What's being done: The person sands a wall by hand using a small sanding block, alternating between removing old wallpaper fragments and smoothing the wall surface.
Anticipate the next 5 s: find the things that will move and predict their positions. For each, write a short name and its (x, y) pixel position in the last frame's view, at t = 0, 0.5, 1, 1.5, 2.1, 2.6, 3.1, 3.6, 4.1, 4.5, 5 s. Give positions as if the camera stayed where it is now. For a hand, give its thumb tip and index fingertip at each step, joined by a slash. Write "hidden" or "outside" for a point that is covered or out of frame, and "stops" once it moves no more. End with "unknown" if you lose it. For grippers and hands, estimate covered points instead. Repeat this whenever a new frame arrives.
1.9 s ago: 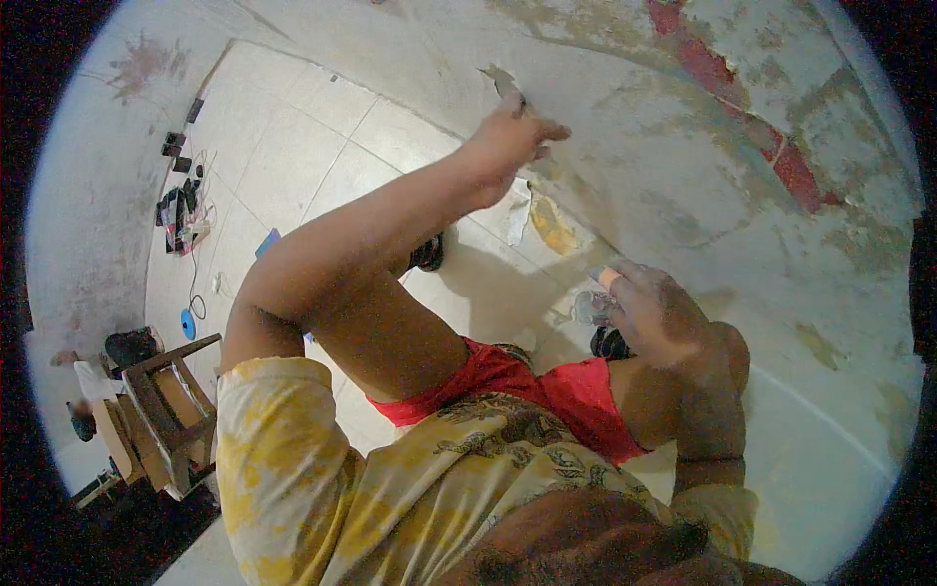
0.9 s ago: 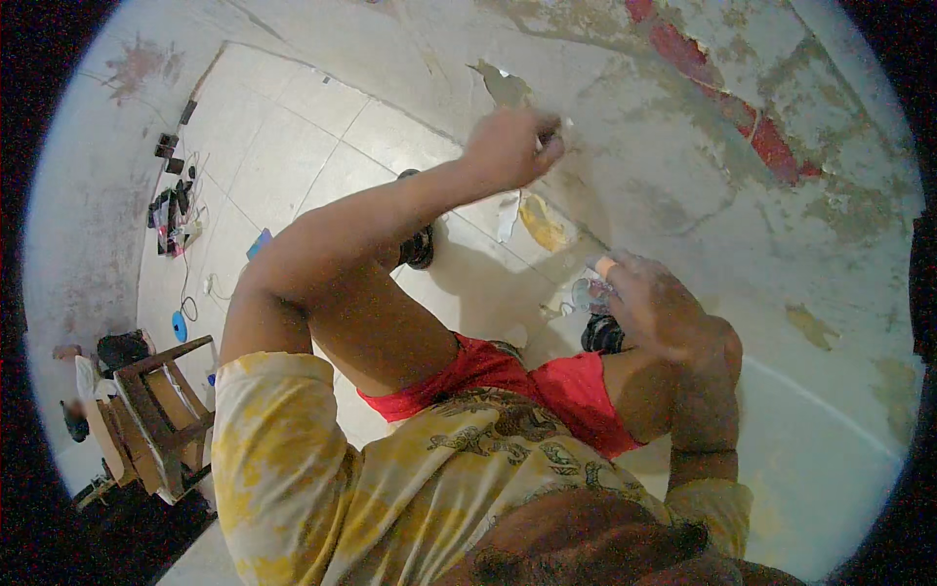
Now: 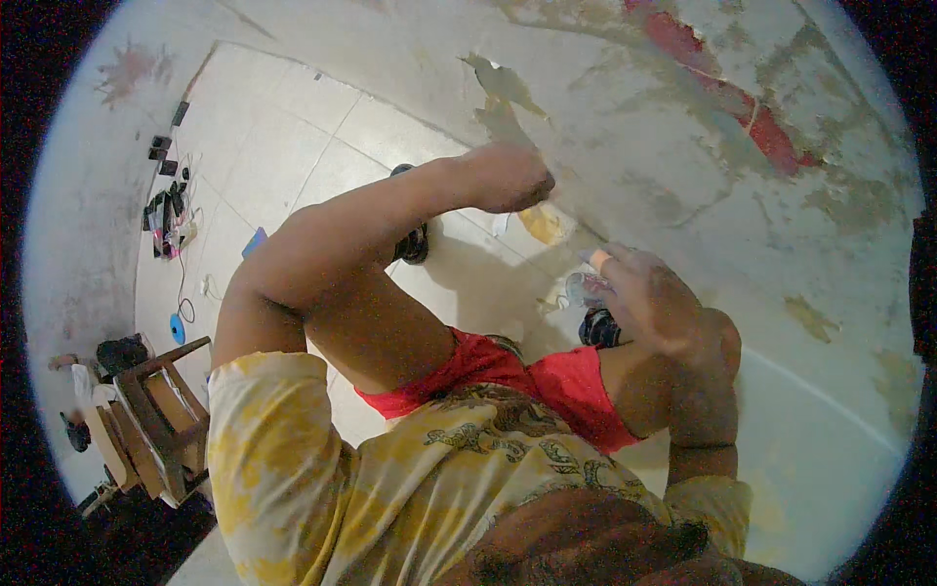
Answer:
left hand: (536, 193)/(527, 187) (514, 126)/(510, 125) (558, 134)/(562, 123) (481, 63)/(493, 73) (477, 56)/(490, 68) (482, 60)/(495, 71) (482, 56)/(493, 64) (373, 6)/(396, 14) (505, 68)/(505, 84) (503, 64)/(507, 76) (486, 50)/(490, 68)

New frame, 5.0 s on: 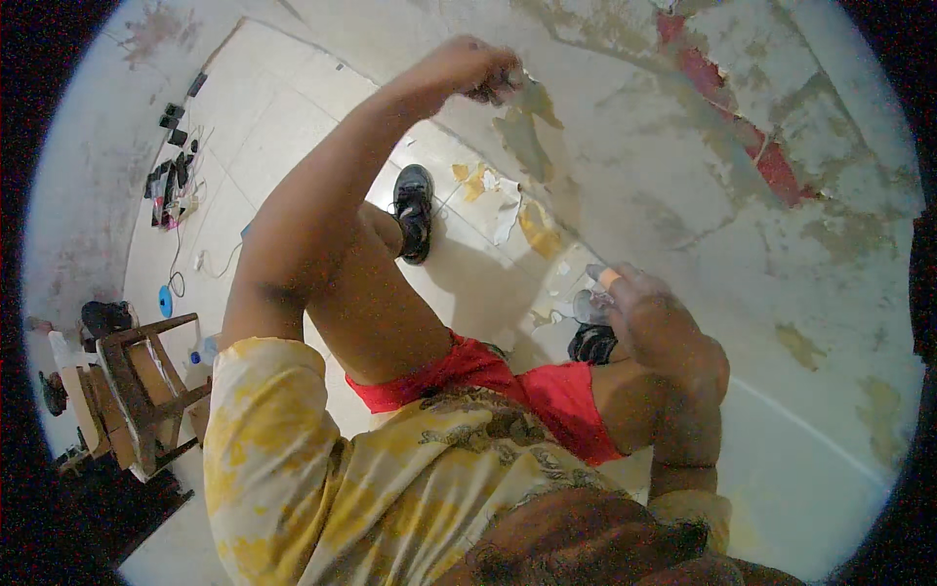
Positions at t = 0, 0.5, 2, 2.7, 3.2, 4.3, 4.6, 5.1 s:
left hand: (520, 61)/(520, 80) (518, 61)/(524, 79) (503, 77)/(498, 94) (499, 81)/(487, 79) (496, 76)/(487, 72) (506, 87)/(504, 99) (478, 92)/(473, 105) (462, 127)/(447, 126)

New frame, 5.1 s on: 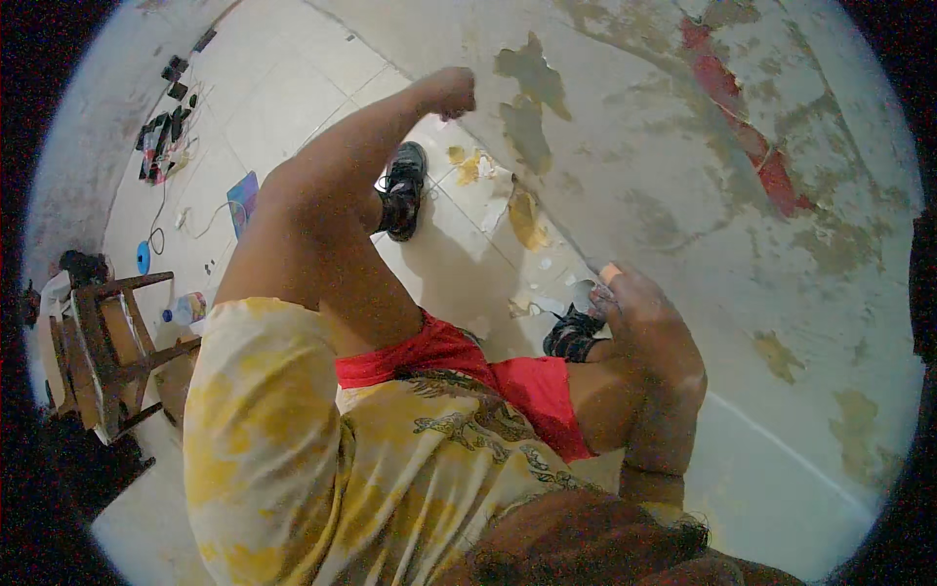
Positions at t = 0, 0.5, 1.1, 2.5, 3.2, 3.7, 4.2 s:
small sanding block: (587, 297) (587, 302) (579, 291) (594, 284) (619, 316) (610, 284) (604, 281)
left hand: (471, 108)/(456, 105) (526, 84)/(521, 92) (521, 88)/(516, 97) (620, 137)/(594, 107) (597, 142)/(558, 122) (581, 132)/(540, 125) (438, 53)/(405, 58)
right hand: (605, 297)/(604, 273) (602, 300)/(598, 271) (589, 294)/(592, 263) (598, 289)/(606, 284) (622, 307)/(624, 318) (607, 294)/(606, 275) (612, 277)/(616, 281)

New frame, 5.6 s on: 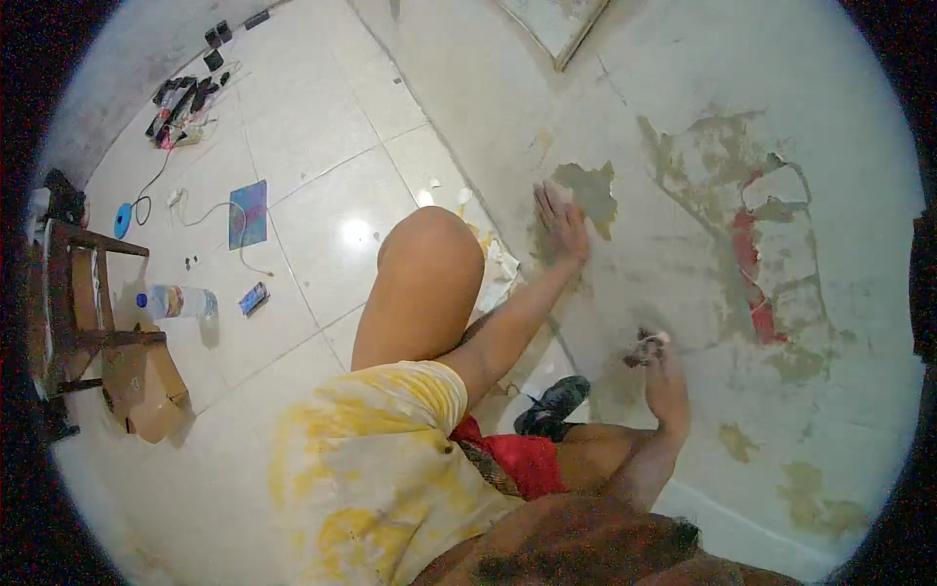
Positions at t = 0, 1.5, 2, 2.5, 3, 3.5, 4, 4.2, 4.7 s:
small sanding block: (646, 347) outside (664, 468) (622, 403) (617, 392) (618, 391) (617, 396) (618, 405) (620, 416)
left hand: (572, 206)/(548, 184) (607, 250)/(586, 231) (611, 242)/(583, 217) (612, 248)/(582, 223) (612, 236)/(578, 212) unknown

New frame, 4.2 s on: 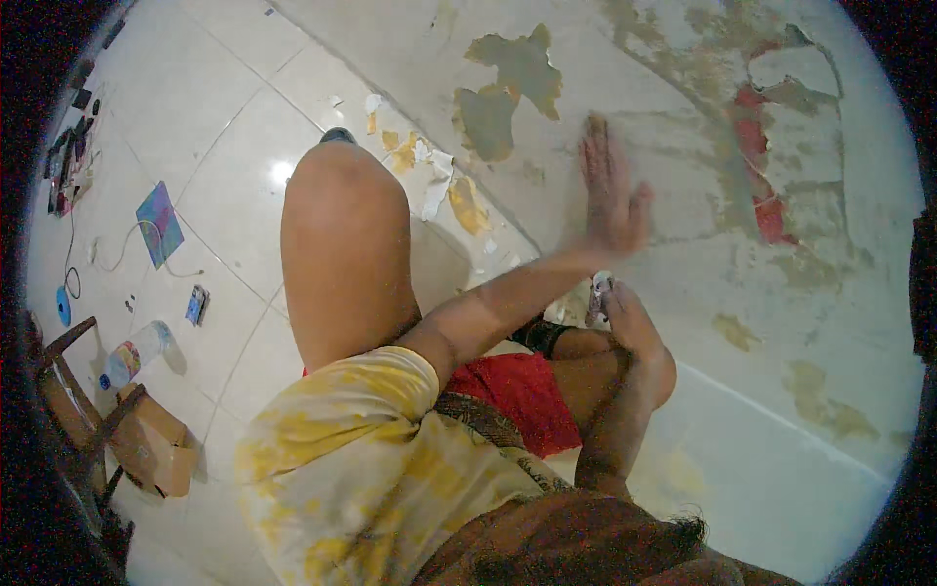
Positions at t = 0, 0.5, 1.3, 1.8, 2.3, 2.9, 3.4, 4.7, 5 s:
left hand: (642, 180)/(608, 126) (649, 131)/(585, 70) (604, 114)/(552, 69) (539, 60)/(516, 38) (543, 68)/(527, 47) (549, 51)/(537, 51) (610, 124)/(574, 74) (516, 94)/(479, 68) (498, 73)/(486, 66)
right hand: (603, 288)/(603, 291) (608, 311)/(603, 298) (603, 299)/(599, 284) (599, 291)/(591, 289) (601, 302)/(597, 290) (602, 300)/(595, 291) (609, 294)/(604, 287) (599, 281)/(594, 272) (603, 286)/(598, 276)

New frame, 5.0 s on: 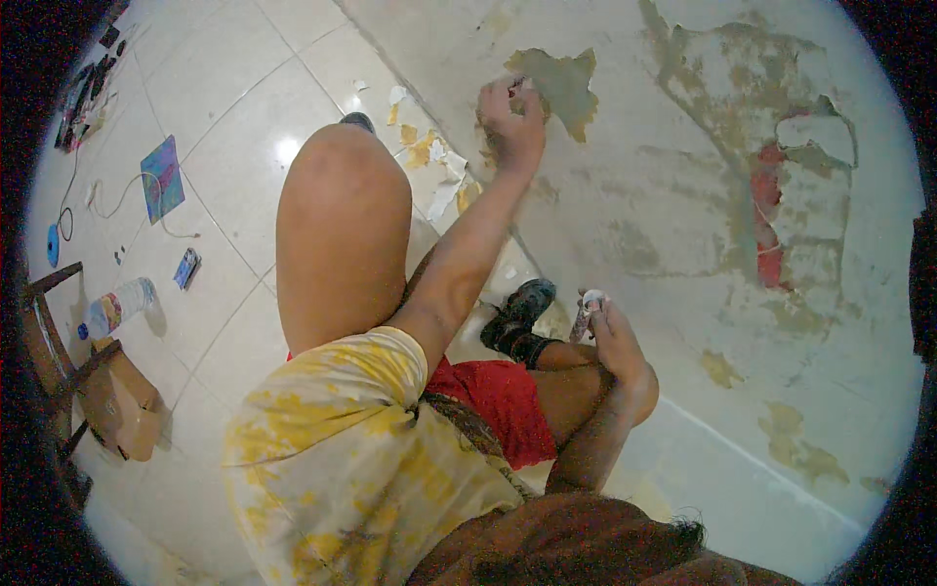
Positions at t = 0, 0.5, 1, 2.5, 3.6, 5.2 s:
small sanding block: (587, 312) (586, 311) (587, 311) (475, 165) (523, 196) (588, 185)
left hand: (530, 87)/(518, 78) (512, 89)/(506, 91) (536, 114)/(498, 101) (476, 157)/(471, 160) (541, 198)/(515, 187) (583, 183)/(552, 158)
right hand: (596, 308)/(592, 298) (594, 308)/(589, 298) (592, 315)/(586, 301) (564, 414)/(575, 407) (550, 409)/(564, 401) (529, 335)/(539, 308)

